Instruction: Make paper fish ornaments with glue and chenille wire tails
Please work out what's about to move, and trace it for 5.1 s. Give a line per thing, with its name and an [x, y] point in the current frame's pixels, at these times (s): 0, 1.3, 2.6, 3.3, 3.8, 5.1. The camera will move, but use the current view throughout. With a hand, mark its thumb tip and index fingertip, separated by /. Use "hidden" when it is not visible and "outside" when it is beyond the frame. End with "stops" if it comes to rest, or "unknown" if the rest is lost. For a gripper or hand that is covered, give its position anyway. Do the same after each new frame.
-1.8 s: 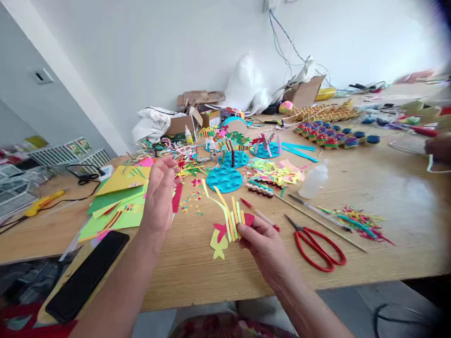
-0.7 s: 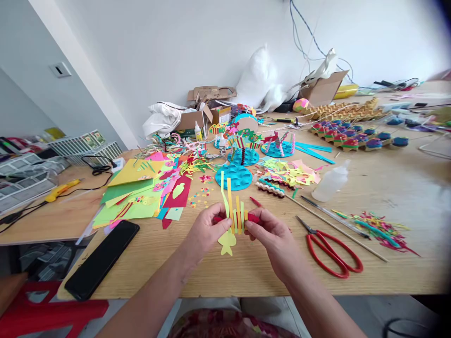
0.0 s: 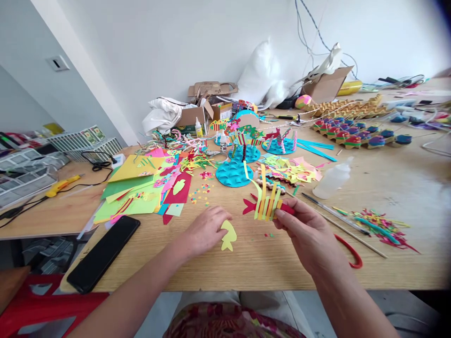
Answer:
red paper fish with yellow and green strips: [266, 207] [273, 215] [274, 223] [273, 225] [272, 226] [264, 223]
small yellow paper fish: [228, 235] [175, 201] [175, 204] [176, 203] [174, 203] [171, 204]
left hand: [224, 228]/[234, 223] [165, 204]/[174, 203] [170, 183]/[178, 176] [169, 221]/[173, 215] [160, 219]/[171, 217] [176, 190]/[179, 188]
right hand: [275, 210]/[279, 209] [280, 216]/[281, 216] [282, 226]/[280, 229] [280, 228]/[280, 227] [280, 228]/[280, 230] [269, 226]/[271, 226]

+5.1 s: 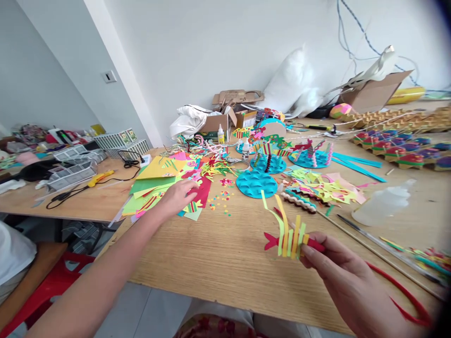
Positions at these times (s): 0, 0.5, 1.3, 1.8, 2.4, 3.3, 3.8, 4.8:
red paper fish with yellow and green strips: [292, 243] [267, 229] [261, 226] [264, 232] [267, 224] [260, 231] [278, 218] [248, 222]
red-handled scissors: [386, 286] [386, 286] [386, 286] [386, 286] [386, 286] [386, 286] [386, 286] [366, 277]
left hand: [197, 194]/[200, 193] [267, 235]/[263, 224] [233, 219]/[243, 219] [217, 214]/[218, 208] [247, 240]/[248, 235] [248, 223]/[252, 230] [235, 235]/[239, 214] [248, 224]/[242, 215]
right hand: [299, 248]/[299, 248] [274, 232]/[276, 235] [267, 232]/[268, 233] [270, 237]/[269, 235] [274, 232]/[273, 231] [277, 246]/[277, 230] [284, 226]/[286, 224] [352, 279]/[352, 277]

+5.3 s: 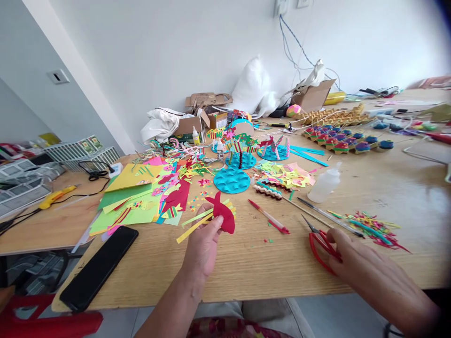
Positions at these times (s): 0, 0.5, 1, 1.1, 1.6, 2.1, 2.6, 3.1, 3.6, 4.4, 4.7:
red paper fish with yellow and green strips: [223, 215] [221, 213] [225, 212] [226, 212] [232, 214] [236, 215] [237, 215] [236, 214] [239, 217] stops
red-handled scissors: [320, 241] [298, 247] [263, 257] [260, 255] [261, 254] [265, 253] stops
left hand: [222, 216]/[217, 210] [220, 213]/[210, 202] [224, 212]/[214, 202] [225, 213]/[217, 205] [232, 215]/[224, 208] [236, 216]/[227, 209] [238, 216]/[229, 208] [236, 214]/[228, 208] [239, 217]/[230, 209] [240, 218]/[231, 212] [238, 218]/[233, 211]

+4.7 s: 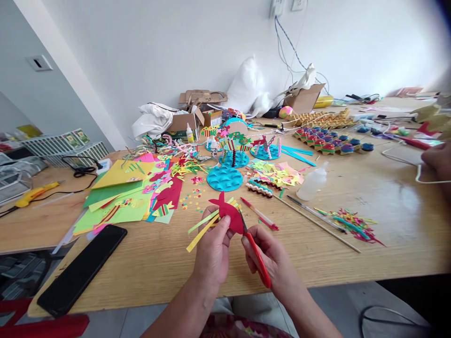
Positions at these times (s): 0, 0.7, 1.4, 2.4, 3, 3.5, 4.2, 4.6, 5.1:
red paper fish with yellow and green strips: [230, 216] [230, 217] [231, 217] [232, 219] [230, 221] [231, 223] [233, 226] [231, 229] [232, 233]
red-handled scissors: [254, 250] [256, 252] [257, 253] [257, 254] [258, 256] [260, 258] [259, 261] stops
left hand: [229, 215]/[224, 209] [230, 217]/[224, 212] [231, 218]/[225, 213] [233, 219]/[227, 215] [231, 220]/[225, 215] [231, 223]/[225, 216] [232, 226]/[227, 219] [231, 228]/[226, 219] [232, 232]/[229, 223]
right hand: [241, 235]/[248, 249] [242, 237]/[250, 252] [242, 236]/[250, 252] [243, 238]/[252, 253] [243, 242]/[253, 257] [243, 243]/[252, 256] [245, 245]/[255, 260] [242, 249]/[256, 263] [244, 249]/[255, 263]

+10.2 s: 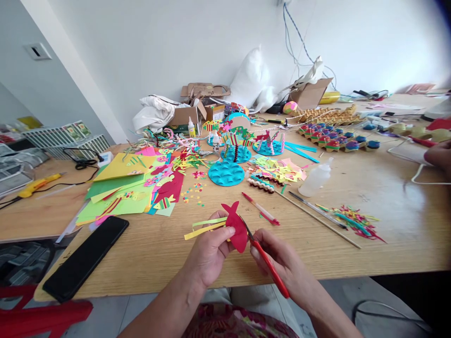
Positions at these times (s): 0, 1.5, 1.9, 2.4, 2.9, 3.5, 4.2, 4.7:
red-handled scissors: [264, 257] [264, 260] [262, 258] [267, 251] [265, 258] [263, 257] [284, 230] [248, 219]
left hand: [237, 228]/[232, 214] [236, 234]/[233, 224] [235, 233]/[234, 220] [233, 231]/[230, 221] [234, 232]/[232, 216] [235, 233]/[232, 217] [238, 236]/[235, 228] [237, 232]/[234, 228]
right hand: [247, 248]/[260, 259] [247, 250]/[260, 261] [246, 250]/[257, 259] [252, 245]/[260, 248] [245, 250]/[256, 257] [244, 250]/[258, 259] [265, 232]/[274, 228] [241, 221]/[248, 221]

